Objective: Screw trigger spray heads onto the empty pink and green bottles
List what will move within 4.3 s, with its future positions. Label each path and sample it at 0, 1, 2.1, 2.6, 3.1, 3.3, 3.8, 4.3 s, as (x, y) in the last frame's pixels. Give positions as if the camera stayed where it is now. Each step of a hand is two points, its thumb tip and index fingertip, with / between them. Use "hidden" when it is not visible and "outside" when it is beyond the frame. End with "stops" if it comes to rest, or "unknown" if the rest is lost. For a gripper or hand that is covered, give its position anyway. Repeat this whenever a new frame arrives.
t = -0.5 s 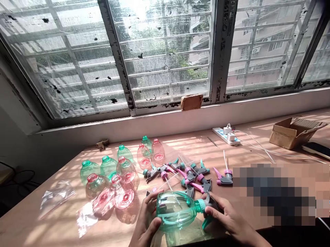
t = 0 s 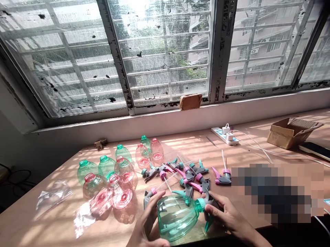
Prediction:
green plastic bottle: (177, 216) (178, 212) (173, 220) (175, 221) (184, 218) (187, 220) (202, 139) (195, 140)
teal and grey spray head: (209, 208) (210, 206) (208, 213) (209, 210) (223, 211) (226, 222) (207, 127) (195, 126)
left hand: (163, 245)/(161, 195) (162, 234)/(158, 190) outside/(162, 199) (171, 224)/(162, 203) (181, 243)/(168, 198) (184, 246)/(171, 199) (179, 234)/(178, 206) (176, 235)/(179, 210)
right hand: (204, 204)/(200, 204) (204, 204)/(198, 203) (208, 211)/(201, 220) (201, 192)/(201, 213) (206, 241)/(196, 193) (201, 243)/(195, 200) (201, 132)/(204, 132) (187, 134)/(193, 127)

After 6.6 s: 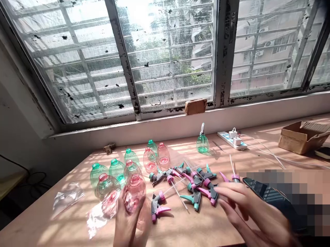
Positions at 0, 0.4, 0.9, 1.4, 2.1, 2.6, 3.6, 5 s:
pink plastic bottle: (134, 193) (156, 210) (172, 205) (168, 203) (181, 218) (185, 217) (187, 215) (185, 222)
pink and grey spray head: (212, 193) (213, 195) (235, 198) (231, 198) (222, 218) (221, 210) (220, 205) (221, 213)
left hand: (139, 196)/(126, 184) (156, 220)/(144, 196) (171, 209)/(158, 188) (163, 207)/(154, 188) (177, 226)/(166, 195) (163, 220)/(165, 194) (167, 230)/(169, 195) (165, 233)/(169, 208)
right hand: (222, 205)/(211, 192) (210, 201)/(206, 184) (247, 185)/(229, 189) (243, 188)/(224, 191) (210, 225)/(205, 216) (214, 217)/(212, 212) (213, 210)/(209, 206) (213, 222)/(210, 212)

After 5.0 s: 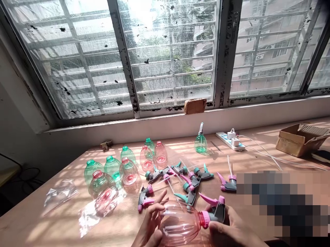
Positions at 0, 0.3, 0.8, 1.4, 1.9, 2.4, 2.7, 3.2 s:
pink and grey spray head: (217, 213) (217, 211) (217, 211) (216, 205) (216, 200) (217, 218) (220, 223) (216, 212)
left hand: (158, 233)/(164, 208) (156, 224)/(162, 196) (157, 231)/(161, 201) (158, 222)/(164, 201) outside/(164, 197) (156, 216)/(165, 196) (160, 221)/(164, 197) outside/(163, 198)
right hand: (208, 223)/(205, 212) (210, 219)/(208, 210) (210, 215)/(208, 211) (209, 210)/(206, 206) (210, 205)/(206, 212) (212, 228)/(203, 213) (206, 230)/(201, 216) (210, 221)/(205, 211)

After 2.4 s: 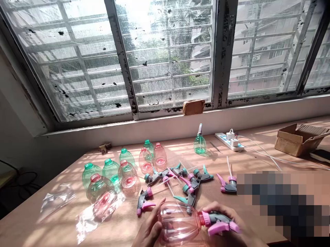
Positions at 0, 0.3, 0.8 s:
pink and grey spray head: (218, 221) (220, 226) (217, 214)
left hand: (156, 220)/(165, 199) (160, 225)/(164, 200) outside/(163, 201)
right hand: (212, 231)/(204, 216) (207, 234)/(201, 219) (210, 225)/(205, 214)

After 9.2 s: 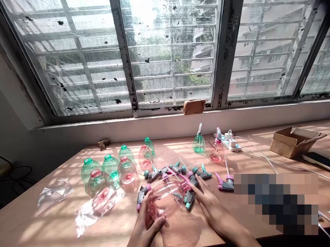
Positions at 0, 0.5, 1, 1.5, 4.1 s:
pink plastic bottle: (164, 196) (163, 199) (162, 200) (163, 204) (169, 210)
pink and grey spray head: (191, 182) (207, 186) (228, 195) (228, 197) (209, 216)
left hand: (160, 213)/(152, 191) (159, 212)/(150, 191) (150, 210)/(151, 192) (150, 211)/(154, 195) (153, 218)/(153, 190)
right hand: (198, 196)/(188, 182) (210, 192)/(201, 184) (232, 180)/(229, 181) (232, 180)/(228, 181) (214, 221)/(194, 200)

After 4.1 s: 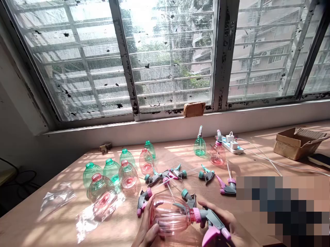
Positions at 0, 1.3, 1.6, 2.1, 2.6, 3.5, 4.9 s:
pink plastic bottle: (170, 215) (170, 217) (169, 212) (168, 211) (177, 223) (173, 214) (175, 225)
pink and grey spray head: (210, 222) (205, 208) (207, 209) (205, 206) (210, 214) (202, 206) (207, 214)
left hand: (153, 223)/(154, 194) (156, 236)/(154, 197) (155, 232)/(152, 195) (157, 229)/(152, 195) (159, 244)/(158, 200) (154, 226)/(155, 196) unknown
right hand: (215, 227)/(195, 205) (212, 201)/(210, 219) (216, 202)/(219, 241) (212, 214)/(201, 190) (212, 201)/(199, 193) (208, 211)/(199, 196) (209, 207)/(211, 226)

